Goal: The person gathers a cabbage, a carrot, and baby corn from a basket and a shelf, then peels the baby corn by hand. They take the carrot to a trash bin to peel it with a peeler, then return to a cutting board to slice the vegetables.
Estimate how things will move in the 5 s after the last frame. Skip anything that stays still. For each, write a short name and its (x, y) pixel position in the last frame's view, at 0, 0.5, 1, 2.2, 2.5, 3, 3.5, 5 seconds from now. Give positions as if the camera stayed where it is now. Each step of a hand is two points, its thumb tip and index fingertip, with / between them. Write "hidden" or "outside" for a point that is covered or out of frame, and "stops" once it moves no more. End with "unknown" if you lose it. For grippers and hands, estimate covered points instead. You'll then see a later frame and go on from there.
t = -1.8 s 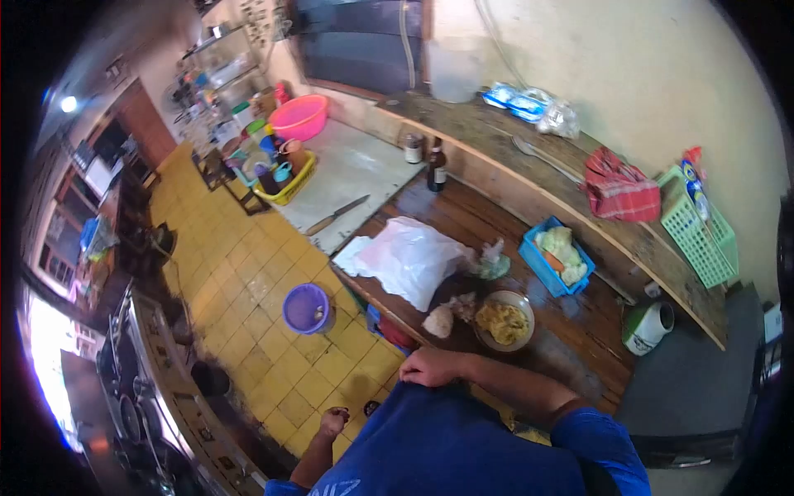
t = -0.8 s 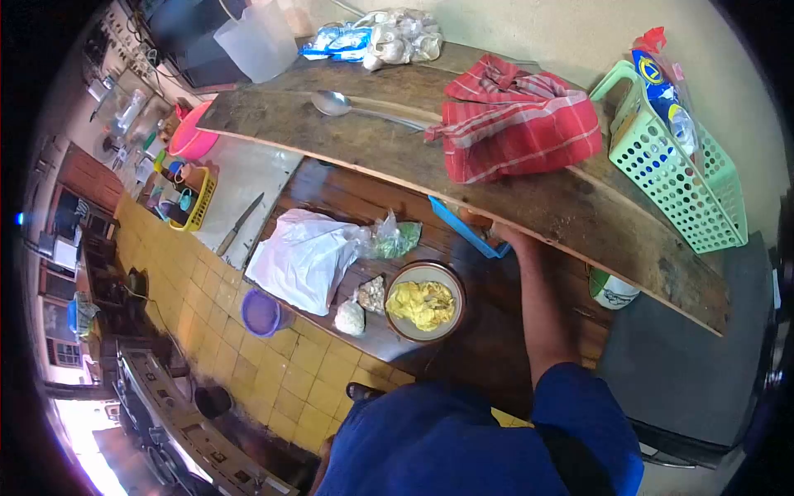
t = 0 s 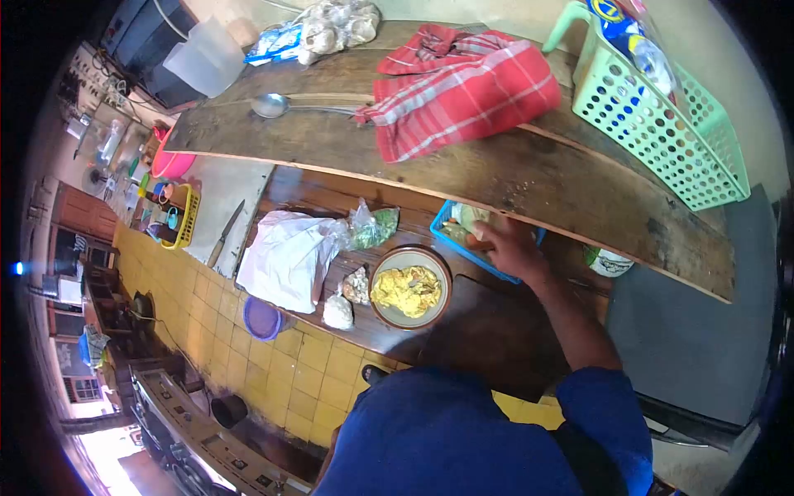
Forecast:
long whole carrot: (466, 215) (476, 228) (491, 224) hidden hidden (502, 355) stops
left hand: (351, 419)/(351, 416) (353, 397)/(353, 391) (353, 403)/(354, 403) (358, 378)/(360, 373) (355, 379)/(357, 374) (346, 383)/(346, 380) (342, 383)/(341, 379) (354, 386)/(354, 382)
right hand: (492, 244)/(484, 218) (486, 229)/(476, 209) (490, 228)/(492, 206) (513, 251)/(519, 228) (503, 238)/(510, 215) (556, 219)/(566, 208) (548, 267)/(558, 245) (497, 190)/(505, 180)

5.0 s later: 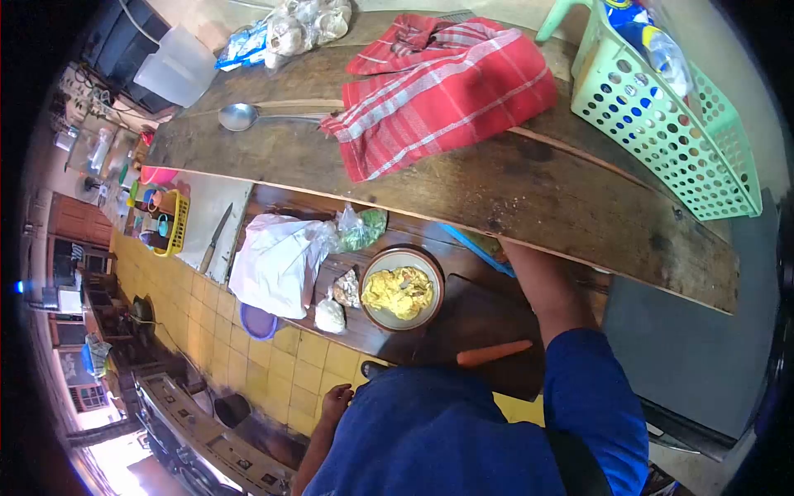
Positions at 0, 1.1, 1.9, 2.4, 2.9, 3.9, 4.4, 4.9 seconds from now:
napa cabbage head: hidden (414, 326) (389, 337) (391, 338) (373, 342) (370, 342) (401, 318) (479, 266)
blue plastic basket: (479, 249) (479, 249) (479, 249) (497, 253) (487, 251) (503, 263) (449, 221) (449, 221)
left hand: (349, 388)/(349, 383) (406, 340)/(403, 310) (375, 343)/(377, 320) (375, 344)/(380, 320) (363, 351)/(365, 326) (357, 354)/(360, 331) (387, 325)/(388, 301) (463, 228)/(460, 217)
right hand: (489, 187)/(497, 176) (499, 231)/(504, 214) (500, 210)/(507, 191) (534, 226)/(511, 221) (476, 217)/(472, 203) (516, 212)/(525, 205) (569, 247)/(553, 240) (574, 280)/(571, 275)

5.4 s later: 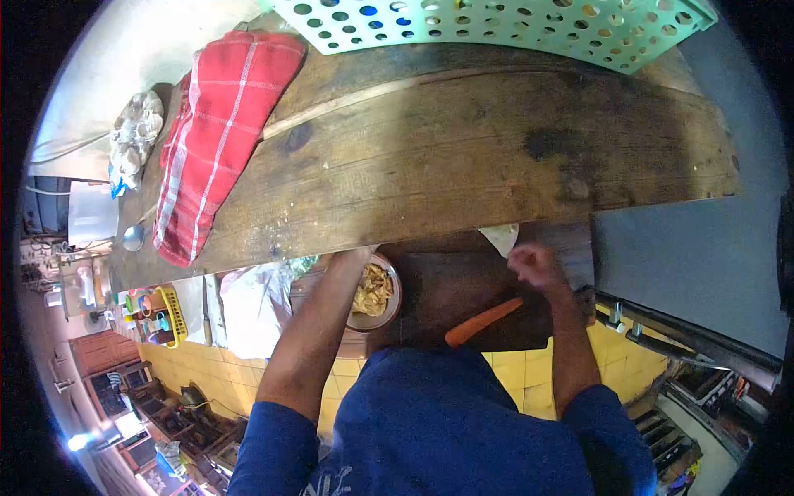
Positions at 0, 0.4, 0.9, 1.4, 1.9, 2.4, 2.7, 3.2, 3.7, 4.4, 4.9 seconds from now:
long whole carrot: (484, 321) (473, 324) (364, 242) hidden hidden hidden hidden hidden hidden (383, 161) (383, 161)
baby corn: hidden hidden hidden hidden hidden hidden hidden hidden (330, 233) (289, 409) (272, 473)
short thick carrot chunk: hidden hidden hidden hidden hidden hidden hidden hidden hidden (275, 428) (257, 490)
left hand: (383, 189)/(384, 174) (368, 217)/(357, 208) (367, 282)/(371, 259) (330, 368)/(334, 350) (328, 374)/(333, 357) (328, 335)/(337, 317) (351, 301)/(361, 284) (345, 309)/(353, 291) (325, 313)/(321, 294) (308, 418)/(283, 405) (283, 474)/(265, 473)
right hand: (510, 258)/(511, 256) (483, 315)/(489, 307) (382, 261)/(390, 243) (382, 155)/(382, 143) (350, 190)/(345, 189) (373, 184)/(376, 178) (360, 181)/(364, 175) (355, 165)/(361, 159) (329, 197)/(336, 199) (289, 410)/(276, 398) (269, 470)/(259, 464)

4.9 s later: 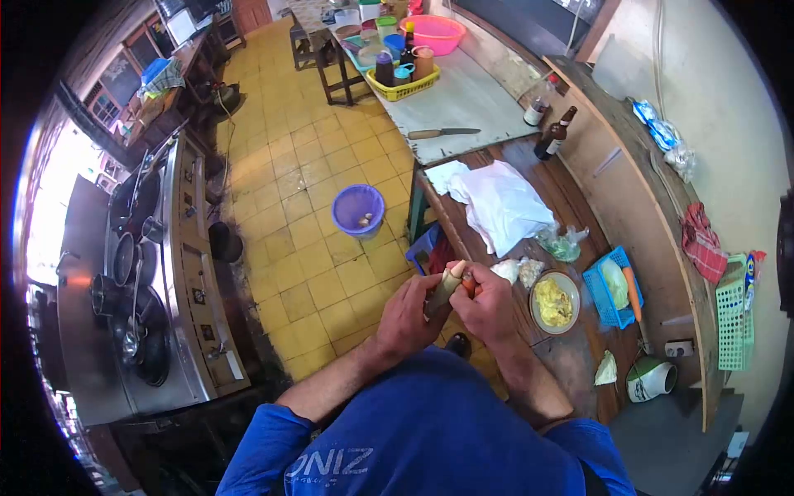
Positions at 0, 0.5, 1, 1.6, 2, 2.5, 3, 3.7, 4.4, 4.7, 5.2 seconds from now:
baby corn: (445, 288) (442, 309) (508, 310) (535, 318) (532, 318) (538, 306) (424, 311) (320, 221) (302, 128) (305, 115) (321, 91)
short thick carrot chunk: (469, 284) hidden hidden hidden hidden hidden (567, 358) stops
left hand: (447, 303)/(440, 277) (437, 327)/(444, 296) (512, 319)/(510, 291) (540, 326)/(539, 315) (536, 323)/(537, 313) (541, 318)/(537, 294) (435, 325)/(421, 295) (329, 237)/(321, 218) (298, 135)/(302, 129) (296, 119)/(305, 118) (317, 93)/(324, 93)
right hand: (458, 284)/(452, 265) (494, 317)/(491, 312) (569, 355)/(580, 351) (560, 300)/(559, 294) (549, 302)/(546, 293) (553, 305)/(548, 296) (437, 302)/(429, 295) (324, 216)/(324, 211) (299, 128)/(306, 130) (306, 114)/(305, 116) (330, 87)/(331, 92)

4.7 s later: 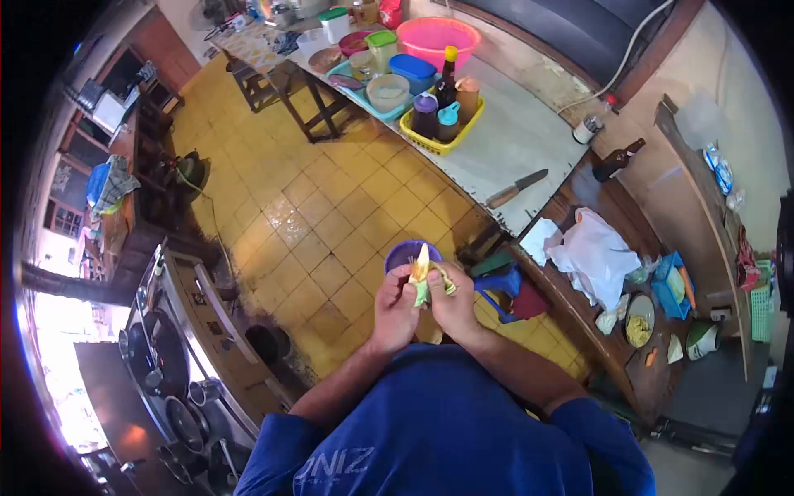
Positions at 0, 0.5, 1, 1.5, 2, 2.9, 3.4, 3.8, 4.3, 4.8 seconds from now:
baby corn: (421, 269) (433, 224) (426, 212) (421, 207) (423, 218) (419, 219) (412, 215) (412, 220) (412, 219) (396, 217)
left hand: (412, 281)/(417, 269) (437, 238)/(433, 225) (427, 219)/(439, 213) (422, 219)/(438, 212) (430, 225)/(433, 219) (422, 222)/(421, 206) (416, 217)/(407, 204) (428, 222)/(422, 209) (429, 224)/(420, 209) (402, 215)/(402, 211)
right hand: (427, 271)/(421, 270) (450, 220)/(449, 224) (447, 216)/(450, 217) (457, 215)/(452, 215) (438, 232)/(441, 230) (443, 209)/(437, 208) (456, 201)/(451, 199) (442, 214)/(432, 203) (439, 222)/(428, 211) (441, 248)/(437, 250)

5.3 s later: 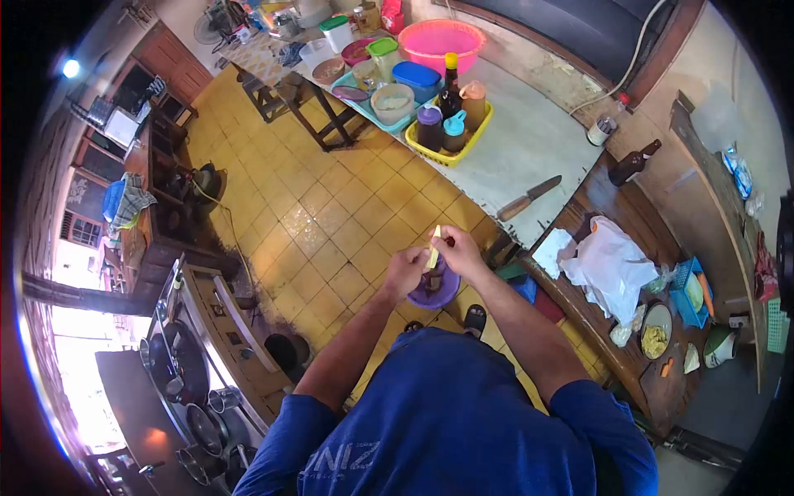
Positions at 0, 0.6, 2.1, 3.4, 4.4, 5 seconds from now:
baby corn: (434, 247) (457, 258) (636, 369) (657, 370) stops
small tapered carrot piece: hidden hidden (657, 401) (667, 374) stops
blue plastic basket: (691, 293) (691, 293) (691, 293) (691, 293) (691, 303) (673, 305)
left hand: (431, 254)/(431, 253) (430, 276)/(427, 240) (640, 377)/(641, 362) (589, 398)/(581, 391) (707, 327)/(710, 315) (693, 314)/(690, 303)
right hand: (433, 239)/(431, 232) (462, 253)/(463, 253) (669, 401)/(664, 398) (703, 295)/(700, 293) (698, 308)/(697, 307) (693, 309)/(689, 306)

